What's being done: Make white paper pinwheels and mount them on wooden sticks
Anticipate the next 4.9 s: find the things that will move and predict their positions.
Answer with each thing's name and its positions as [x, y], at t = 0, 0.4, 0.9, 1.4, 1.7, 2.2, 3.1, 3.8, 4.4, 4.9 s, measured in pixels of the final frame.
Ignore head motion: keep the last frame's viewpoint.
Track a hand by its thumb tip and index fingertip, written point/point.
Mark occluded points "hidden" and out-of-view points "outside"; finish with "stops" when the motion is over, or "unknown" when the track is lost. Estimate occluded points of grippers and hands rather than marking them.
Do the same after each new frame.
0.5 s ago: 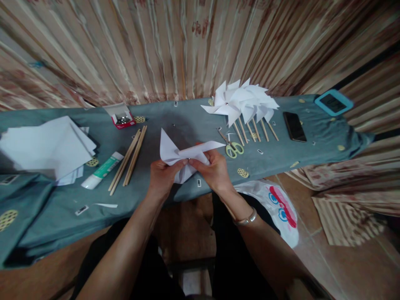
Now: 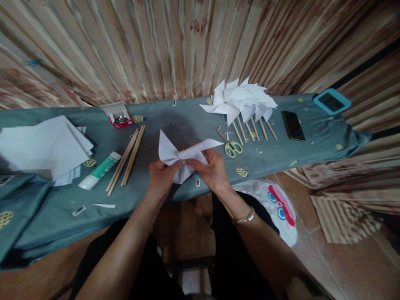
white paper pinwheel: [184, 159] [182, 158] [183, 160] [182, 162] [179, 164] [191, 163] [195, 166] [193, 166] [205, 185] [212, 189]
wooden stick: [132, 155] [132, 155] [132, 155] [132, 155] [132, 155] [131, 146] [130, 152] [125, 151] [181, 175] [187, 179]
left hand: [189, 160]/[183, 157] [188, 161]/[182, 157] [190, 163]/[184, 159] [186, 165]/[181, 161] [185, 168]/[179, 163] [131, 155]/[137, 154] [130, 154]/[131, 152] [123, 154]/[126, 148] [173, 188]/[174, 190] [177, 192]/[178, 191]
right hand: [187, 160]/[191, 151] [186, 159]/[192, 145] [186, 161]/[193, 148] [184, 163]/[191, 149] [184, 164]/[189, 150] [196, 163]/[201, 148] [201, 165]/[205, 152] [199, 166]/[202, 153] [211, 185]/[211, 162] [226, 188]/[230, 155]

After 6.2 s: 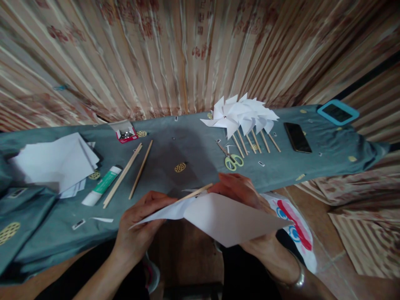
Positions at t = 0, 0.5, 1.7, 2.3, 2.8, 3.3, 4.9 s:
white paper pinwheel: [205, 214] [206, 212] [202, 205] [191, 191] [188, 180] [187, 178] hidden
wooden stick: [181, 200] [180, 200] [178, 200] hidden hidden hidden [158, 185]
left hand: [172, 210]/[175, 207] [169, 208]/[174, 207] [161, 209]/[169, 211] [170, 202]/[174, 202] [170, 193]/[171, 192] [168, 192]/[169, 189] [163, 193]/[158, 188]
right hand: [223, 211]/[225, 175] [219, 209]/[225, 176] [214, 201]/[217, 172] [204, 184]/[202, 167] [196, 173]/[194, 160] [194, 169]/[192, 154] unknown

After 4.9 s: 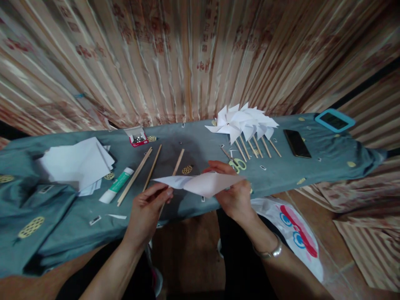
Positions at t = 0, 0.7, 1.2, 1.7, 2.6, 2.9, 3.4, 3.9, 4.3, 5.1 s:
white paper pinwheel: hidden [189, 175] [189, 180] [187, 184] [199, 208] [205, 205] stops
wooden stick: [171, 183] [165, 184] [170, 183] [171, 181] [181, 190] [184, 192] [187, 192] [188, 193] [188, 193] [184, 196]
left hand: [175, 190]/[170, 187] [185, 186]/[174, 170] [188, 185]/[181, 177] [188, 190]/[180, 180] [179, 197]/[182, 190] [183, 199]/[187, 196] [182, 200]/[188, 197] [182, 202]/[188, 199] [179, 202]/[186, 197] [175, 209]/[183, 201]

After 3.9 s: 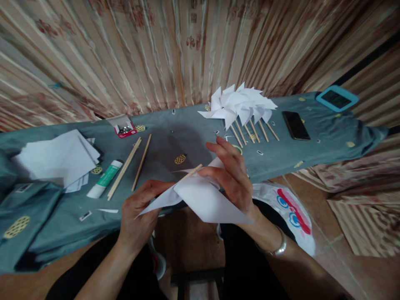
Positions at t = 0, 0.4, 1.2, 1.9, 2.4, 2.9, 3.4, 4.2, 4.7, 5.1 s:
white paper pinwheel: [195, 194] [196, 194] [196, 195] [195, 198] [195, 201] [194, 201] [189, 183] [192, 191] [185, 189] [177, 188]
wooden stick: [177, 183] [176, 183] [172, 187] [170, 191] [169, 194] [170, 195] [168, 186] [171, 187] hidden hidden
left hand: [171, 193]/[177, 189] [167, 194]/[174, 188] [162, 202]/[170, 192] [159, 206]/[168, 196] [157, 210]/[168, 198] [156, 211]/[166, 203] [162, 194]/[168, 199] [163, 197]/[171, 190] [168, 204]/[174, 207] [165, 211]/[166, 218]
right hand: [202, 181]/[199, 175] [204, 180]/[198, 175] [201, 184]/[198, 165] [201, 186]/[192, 172] [201, 189]/[191, 176] [199, 193]/[190, 180] [199, 181]/[191, 170] [199, 184]/[190, 172] [196, 178]/[190, 177] [187, 179]/[179, 173]

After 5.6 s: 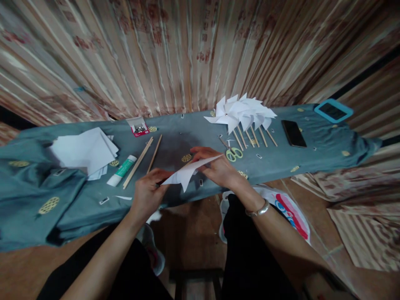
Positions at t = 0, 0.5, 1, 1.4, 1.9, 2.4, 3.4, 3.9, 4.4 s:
white paper pinwheel: [188, 172] [194, 159] [195, 153] [188, 158] [186, 157] [184, 153] [183, 155] [183, 156] [186, 158]
wooden stick: hidden [173, 163] [178, 156] [186, 149] [170, 164] [152, 181] stops
left hand: [172, 179]/[177, 180] [172, 165]/[176, 163] [176, 156]/[171, 140] [192, 164]/[188, 159] [189, 160]/[185, 155] [188, 159]/[184, 153] [188, 162]/[186, 160] [189, 164]/[186, 162] [187, 164]/[185, 165]
right hand: [196, 165]/[191, 165] [200, 161]/[197, 156] [199, 157]/[198, 153] [194, 161]/[192, 150] [191, 160]/[192, 153] [195, 160]/[190, 159] [194, 162]/[189, 161] [193, 163]/[189, 163] [190, 163]/[190, 165]

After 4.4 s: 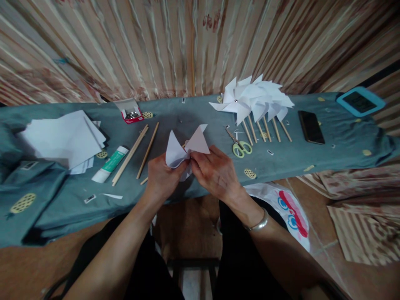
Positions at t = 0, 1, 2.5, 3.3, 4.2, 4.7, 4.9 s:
white paper pinwheel: [186, 152] [184, 153] [174, 154] [175, 162] [180, 166] stops
left hand: [187, 161]/[185, 162] [188, 160]/[185, 161] [183, 160]/[177, 152] [183, 171]/[178, 166] [187, 175]/[182, 162] stops
right hand: [191, 159]/[191, 161] [193, 159]/[191, 161] [218, 152]/[215, 152] [177, 151]/[192, 122] [188, 160]/[199, 130] [186, 163]/[196, 129] [190, 156]/[200, 128]

